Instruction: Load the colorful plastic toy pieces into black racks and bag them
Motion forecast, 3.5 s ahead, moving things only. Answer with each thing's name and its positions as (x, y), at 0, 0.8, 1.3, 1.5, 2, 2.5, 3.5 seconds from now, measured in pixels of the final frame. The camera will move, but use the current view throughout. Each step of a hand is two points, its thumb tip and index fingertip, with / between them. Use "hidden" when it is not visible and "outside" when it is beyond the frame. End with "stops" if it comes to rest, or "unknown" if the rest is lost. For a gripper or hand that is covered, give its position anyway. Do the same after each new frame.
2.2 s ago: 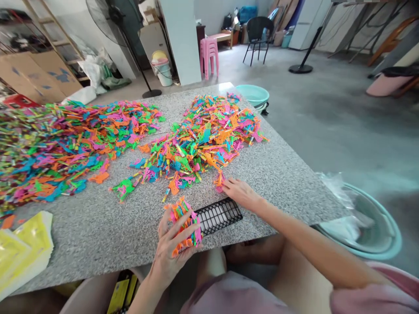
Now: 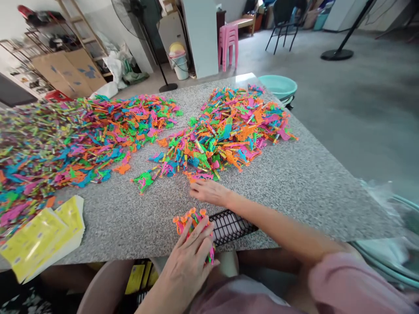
orange and pink toy guns: (195, 180) (225, 188) (224, 229) (216, 238) (216, 240) (221, 249) (216, 240)
left hand: (211, 254)/(217, 238) (209, 252)/(210, 245) (211, 254)/(214, 223) (215, 254)/(217, 229) (213, 251)/(213, 225) (212, 251)/(213, 240) (214, 254)/(211, 243)
right hand: (196, 194)/(194, 196) (228, 206)/(225, 192) (217, 242)/(216, 231) (216, 243)/(213, 236) (215, 245)/(213, 242) (227, 216)/(221, 218) (216, 219)/(211, 216)

